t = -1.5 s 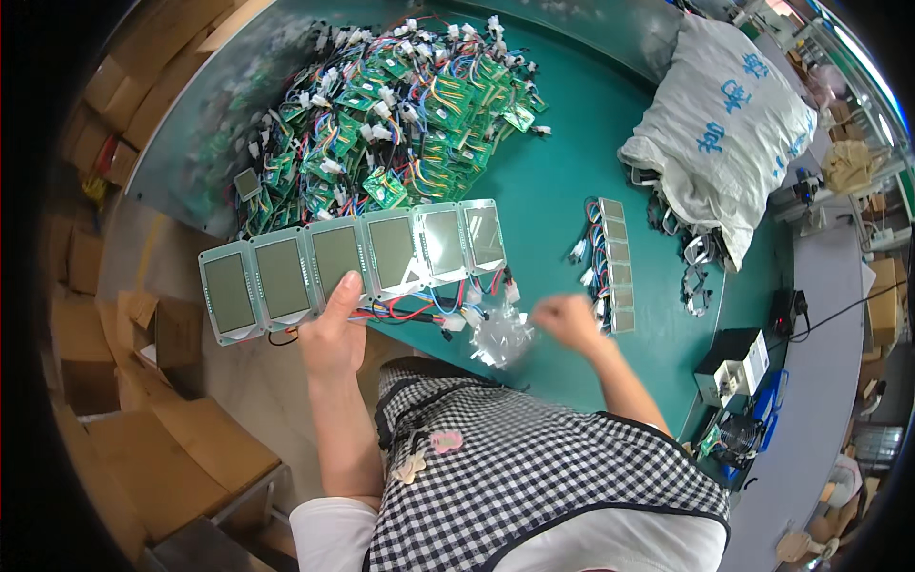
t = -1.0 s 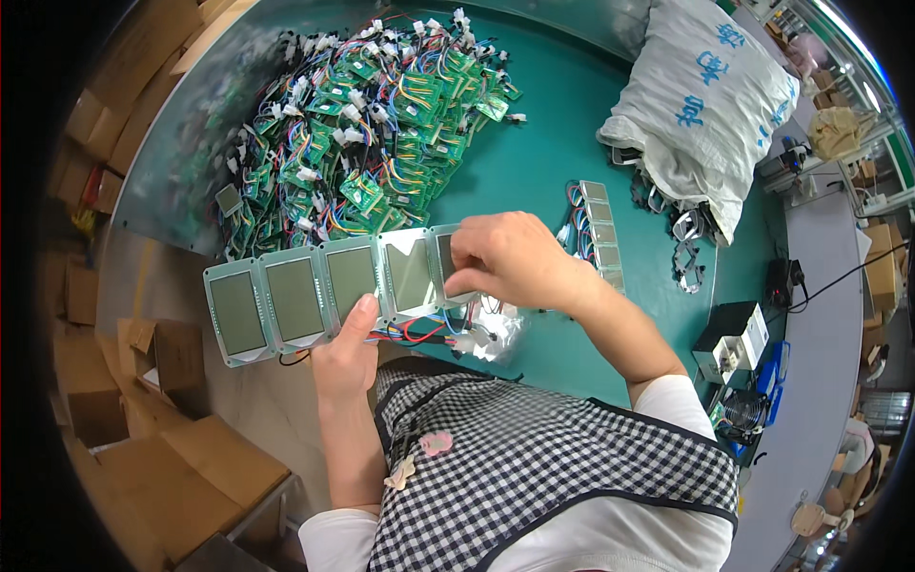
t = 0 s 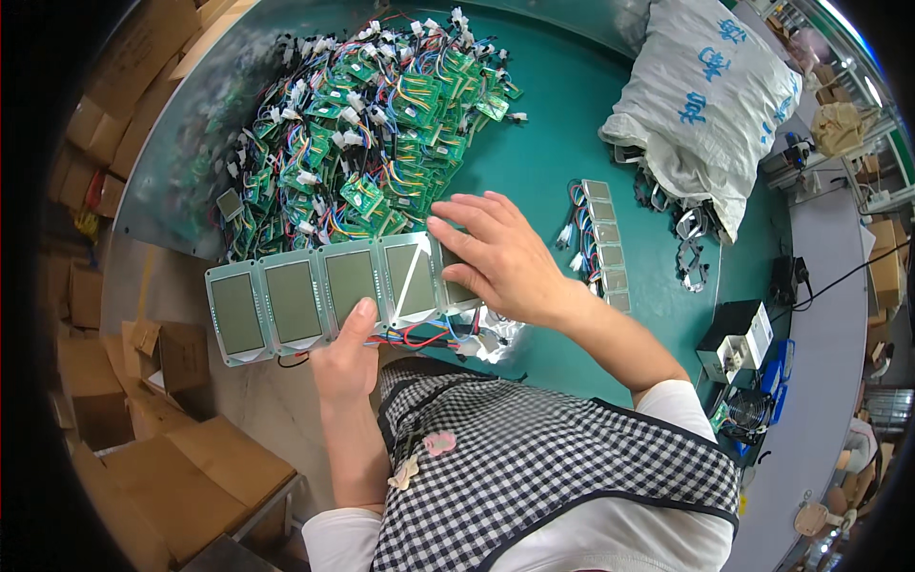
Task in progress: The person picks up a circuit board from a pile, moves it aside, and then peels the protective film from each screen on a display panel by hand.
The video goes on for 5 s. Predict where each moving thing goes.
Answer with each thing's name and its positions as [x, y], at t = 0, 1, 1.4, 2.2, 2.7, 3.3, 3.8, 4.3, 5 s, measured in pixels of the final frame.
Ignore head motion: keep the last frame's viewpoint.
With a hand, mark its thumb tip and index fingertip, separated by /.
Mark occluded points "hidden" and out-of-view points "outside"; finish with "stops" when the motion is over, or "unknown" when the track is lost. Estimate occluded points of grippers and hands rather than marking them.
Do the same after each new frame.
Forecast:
six-screen LCD panel strip with wires: [376, 285] [375, 279] [369, 286] [364, 295] [361, 297] [356, 302] [366, 300] [312, 278] [339, 288]
left hand: [365, 305]/[351, 261] [364, 300]/[348, 261] [351, 310]/[337, 268] [336, 321]/[327, 271] [332, 325]/[326, 275] [331, 329]/[322, 278] [350, 327]/[331, 276] [299, 305]/[285, 268] [324, 319]/[305, 273]
right hand: [453, 271]/[443, 225] [450, 292]/[467, 266] [472, 254]/[477, 238] [484, 260]/[478, 250] [483, 262]/[477, 252] [478, 266]/[471, 259] [457, 281]/[479, 248] [500, 329]/[508, 318] [468, 287]/[489, 263]

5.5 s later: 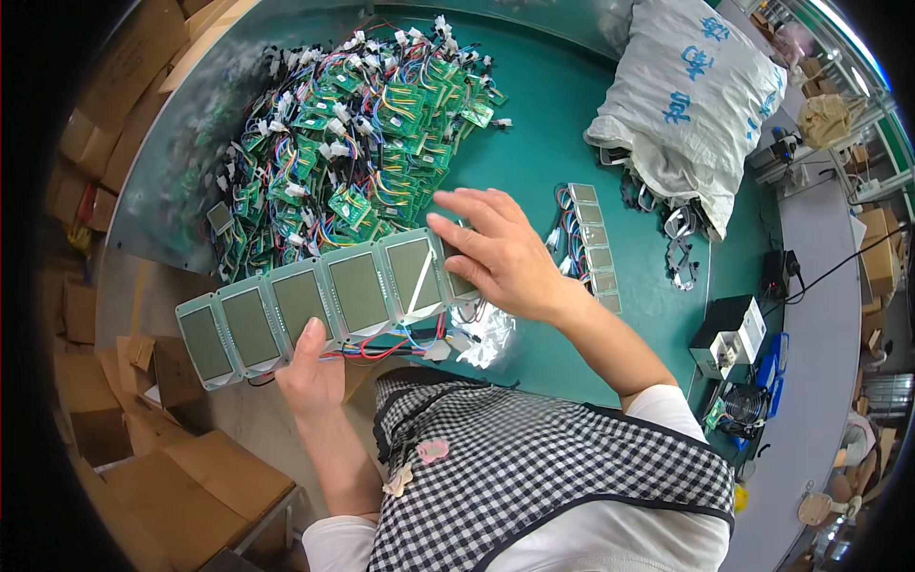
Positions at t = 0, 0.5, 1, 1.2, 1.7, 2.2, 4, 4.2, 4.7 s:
six-screen LCD panel strip with wires: [329, 299] [308, 302] [305, 302] [305, 306] [310, 314] [346, 335] [385, 302] [398, 303] [392, 298]
left hand: [311, 327]/[290, 285] [295, 330]/[276, 291] [287, 336]/[269, 296] [280, 341]/[271, 301] [303, 360]/[281, 319] [354, 359]/[332, 326] [409, 317]/[391, 291] [422, 324]/[385, 289] [422, 315]/[393, 280]
right hand: [457, 261]/[442, 219] [482, 259]/[488, 242] [478, 268]/[468, 271] [479, 268]/[467, 271] [473, 252]/[468, 256] [441, 244]/[454, 242] [395, 308]/[370, 261] [354, 319]/[320, 292] [371, 293]/[359, 268]

